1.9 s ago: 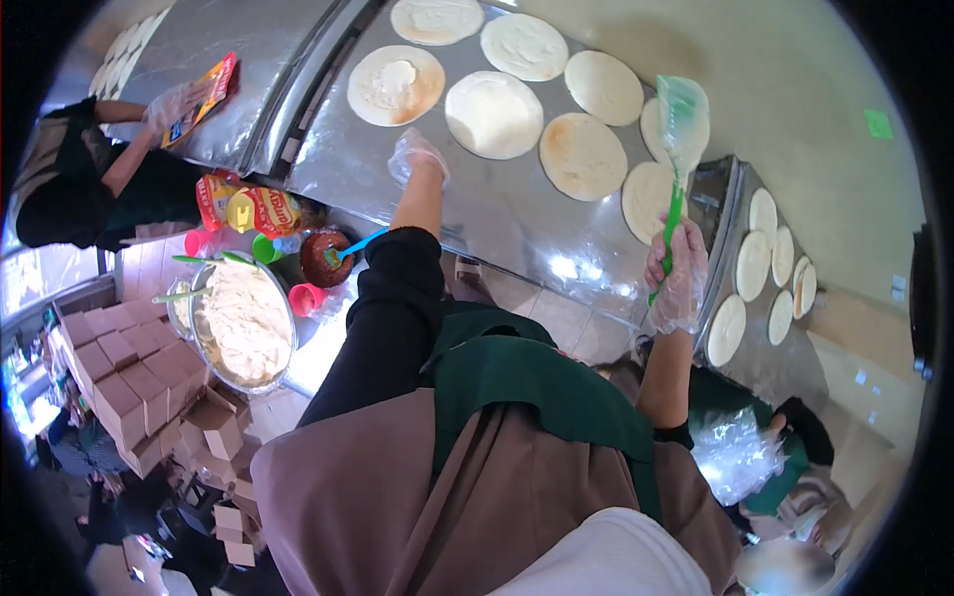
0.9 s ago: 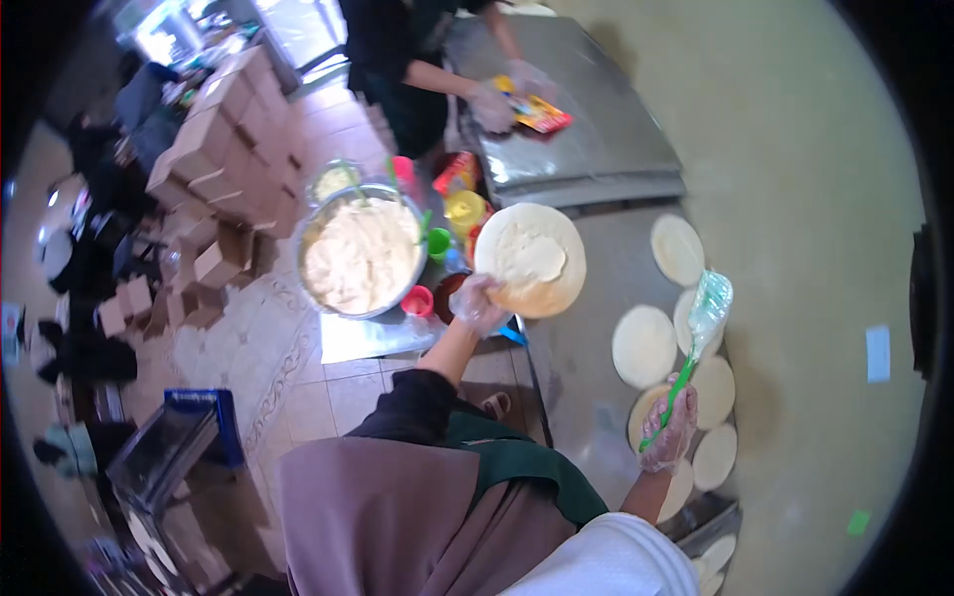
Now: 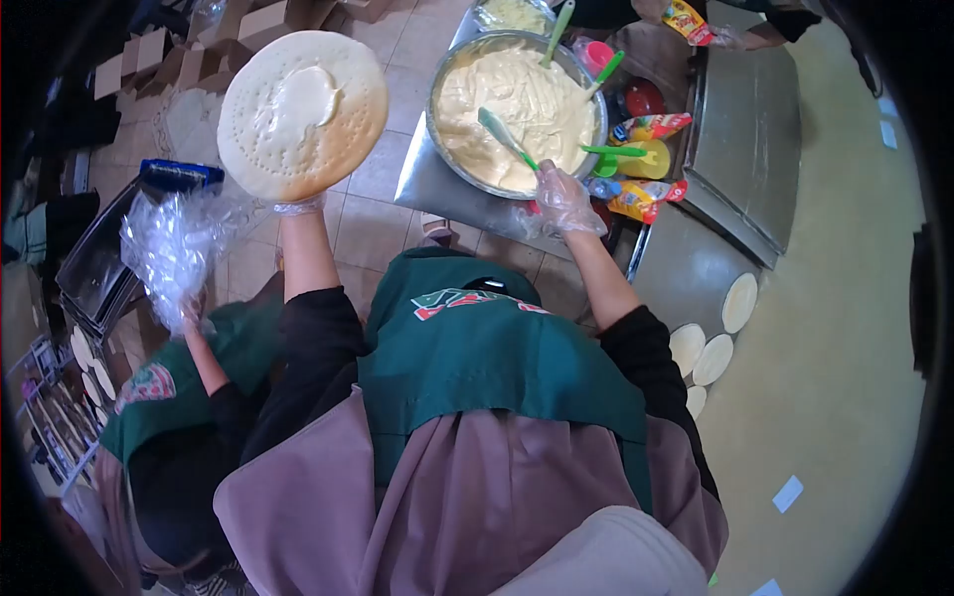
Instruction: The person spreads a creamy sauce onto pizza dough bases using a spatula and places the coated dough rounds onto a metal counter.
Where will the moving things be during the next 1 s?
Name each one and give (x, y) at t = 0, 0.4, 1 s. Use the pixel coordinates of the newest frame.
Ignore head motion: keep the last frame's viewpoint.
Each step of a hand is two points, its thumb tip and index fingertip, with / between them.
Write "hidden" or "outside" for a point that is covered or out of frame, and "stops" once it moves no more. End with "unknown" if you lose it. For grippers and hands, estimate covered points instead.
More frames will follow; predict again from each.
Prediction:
green plastic spatula: (514, 146) (470, 155) (462, 142)
right hand: (543, 174)/(547, 175) (494, 177)/(496, 178) (480, 166)/(474, 177)

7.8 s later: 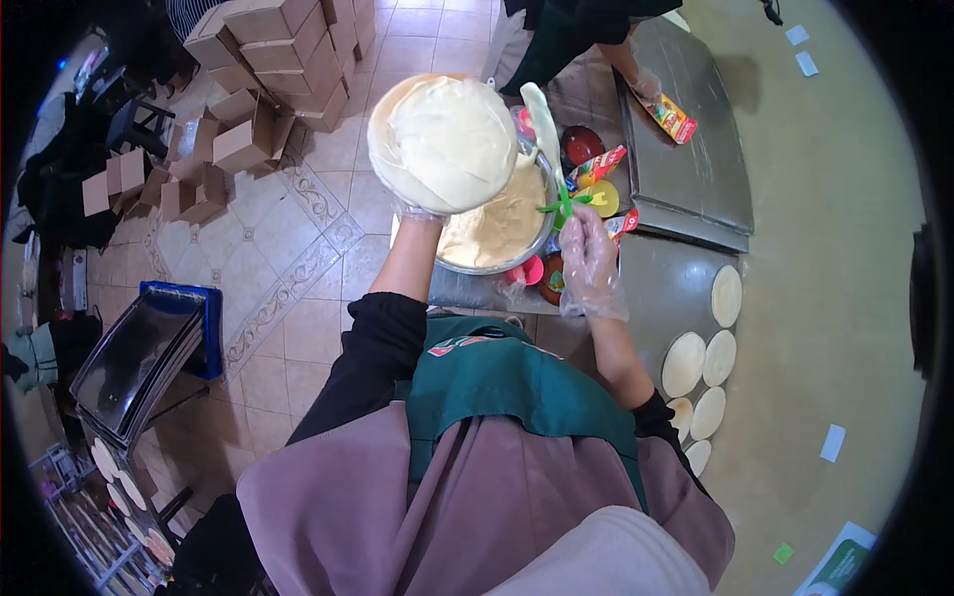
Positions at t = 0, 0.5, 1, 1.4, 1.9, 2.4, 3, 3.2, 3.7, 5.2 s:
green plastic spatula: (553, 158) (496, 152) (540, 148) (456, 146) (503, 173) (525, 139) (527, 155) (468, 177) (507, 154) (548, 172)
right hand: (569, 224)/(565, 212) (526, 199)/(527, 191) (562, 188)/(564, 181) (504, 185)/(503, 174) (524, 227)/(525, 211) (546, 189)/(547, 177) (551, 200)/(551, 188) (517, 226)/(516, 210) (547, 207)/(546, 193) (574, 224)/(573, 214)

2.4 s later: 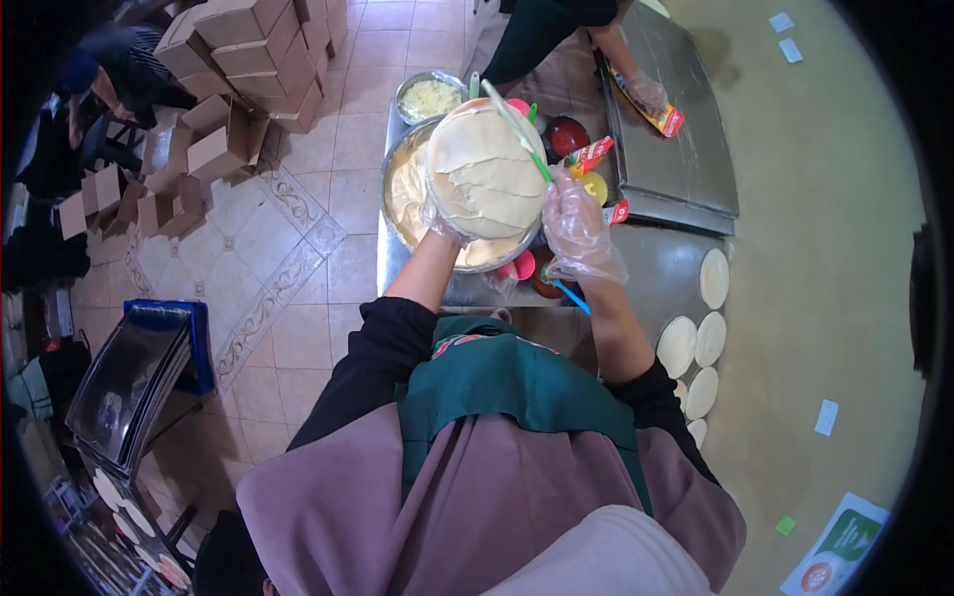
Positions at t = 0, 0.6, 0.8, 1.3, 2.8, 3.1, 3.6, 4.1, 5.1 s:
green plastic spatula: (525, 142) (528, 157) (469, 183) (508, 158) (549, 175) (489, 231) (548, 153) (526, 166) (567, 120)
right hand: (549, 193)/(548, 180) (553, 204)/(552, 191) (521, 232)/(519, 216) (551, 212)/(549, 197) (578, 227)/(575, 216) (547, 263)/(540, 247) (598, 185)/(594, 172) (590, 186)/(593, 178) (602, 186)/(594, 173)

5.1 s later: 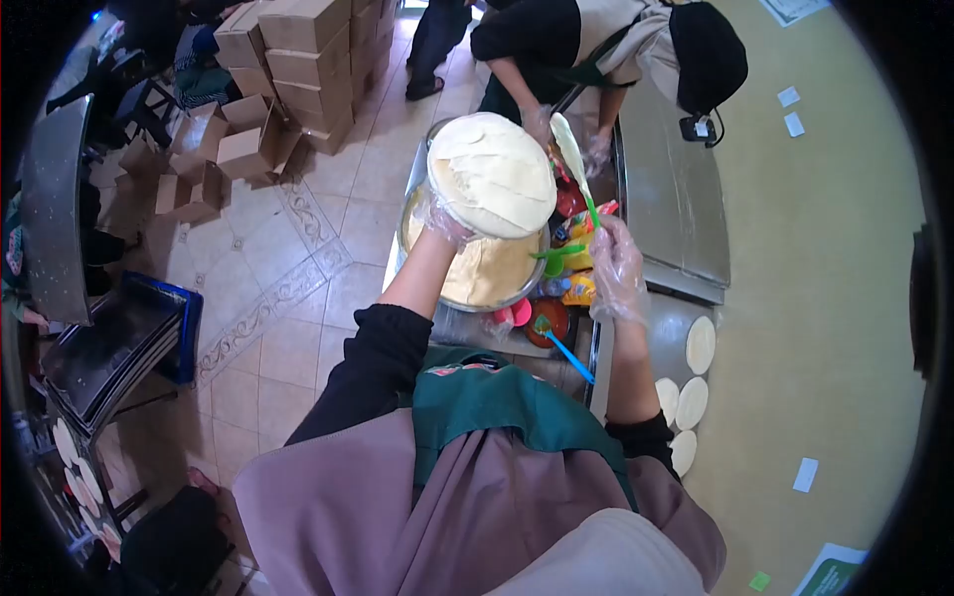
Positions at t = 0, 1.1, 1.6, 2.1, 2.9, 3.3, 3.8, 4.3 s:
green plastic spatula: (578, 173) (509, 228) (503, 237) (554, 222) (550, 281) (601, 326) (648, 440) (640, 475)
round pizza base with browned edge: (492, 174) (502, 187) (510, 187) (516, 186) (530, 194) (570, 224) (634, 306) (661, 355)
left hand: (445, 155)/(487, 144) (463, 160)/(495, 156) (474, 155)/(503, 148) (478, 154)/(506, 144) (496, 161)/(524, 152) (556, 208)/(586, 215) (631, 298)/(646, 308) (660, 347)/(664, 344)
right hand: (601, 233)/(596, 222) (552, 266)/(546, 252) (547, 284)/(547, 267) (583, 277)/(584, 260) (588, 326)/(588, 309) (605, 372)/(593, 367) (640, 458)/(631, 453) (620, 485)/(621, 485)

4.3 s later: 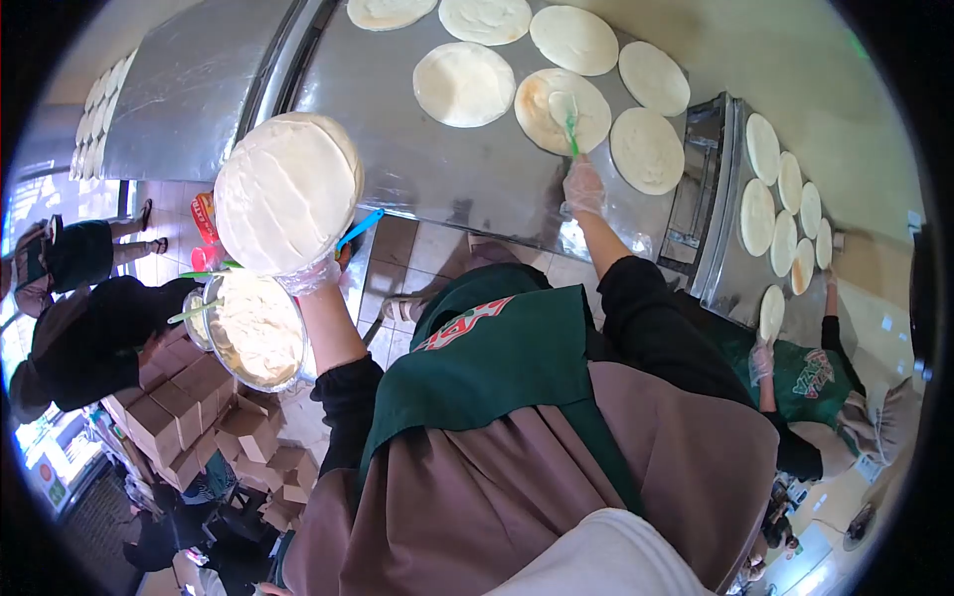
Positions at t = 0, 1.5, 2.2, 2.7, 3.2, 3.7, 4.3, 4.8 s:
green plastic spatula: (569, 127) (441, 140) (438, 79) (433, 170) (412, 82) (404, 95) (373, 152) (426, 136)
round pizza base with browned edge: (288, 194) hidden hidden hidden hidden hidden hidden (324, 111)
right hand: (573, 165)/(577, 160) (497, 167)/(484, 150) (501, 126)/(490, 109) (506, 171)/(490, 159) (490, 100)/(477, 88) (476, 122)/(461, 113) (432, 167)/(420, 156) (455, 171)/(450, 180)

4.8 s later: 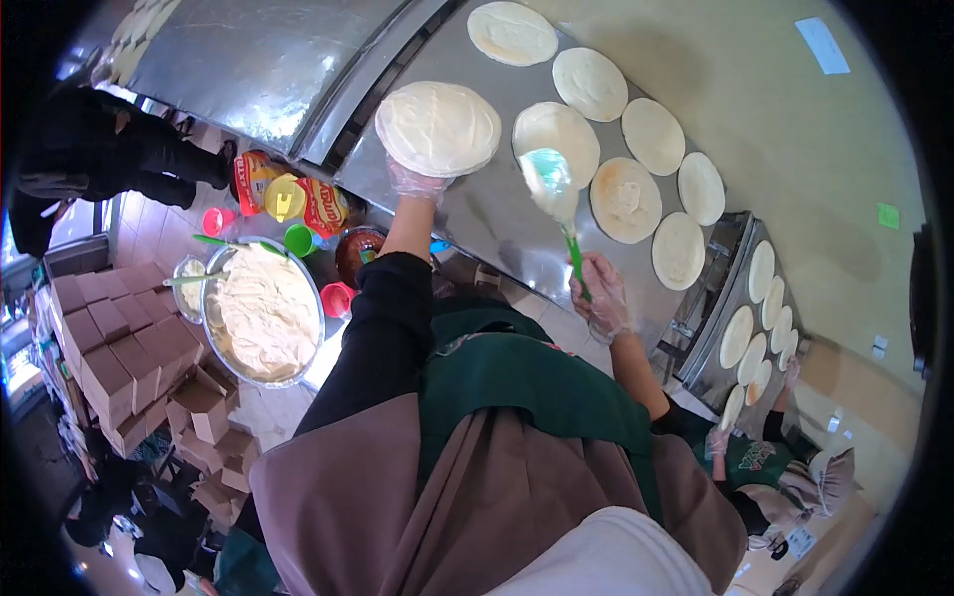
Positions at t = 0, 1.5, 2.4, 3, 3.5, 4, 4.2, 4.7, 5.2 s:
green plastic spatula: (563, 216) (579, 234) (610, 237) (421, 148) (265, 353) (277, 350) (277, 371) (304, 353) (286, 366)
round pizza base with browned edge: (437, 128) (468, 99) stops
pale round pizza base: (511, 33) (515, 39) (529, 15) (373, 204) (228, 443) hidden hidden hidden hidden
left hand: (392, 128)/(415, 106) (477, 25)/(469, 24) (512, 0)/(507, 0) (331, 229)/(337, 158) (229, 442)/(203, 393) unknown
right hand: (583, 261)/(570, 263) (590, 268)/(576, 273) (615, 274)/(602, 275) (489, 185)/(489, 178) (346, 367)/(333, 358) (295, 334)/(293, 326) (291, 356)/(292, 347) (309, 346)/(310, 342) (299, 357)/(302, 353)

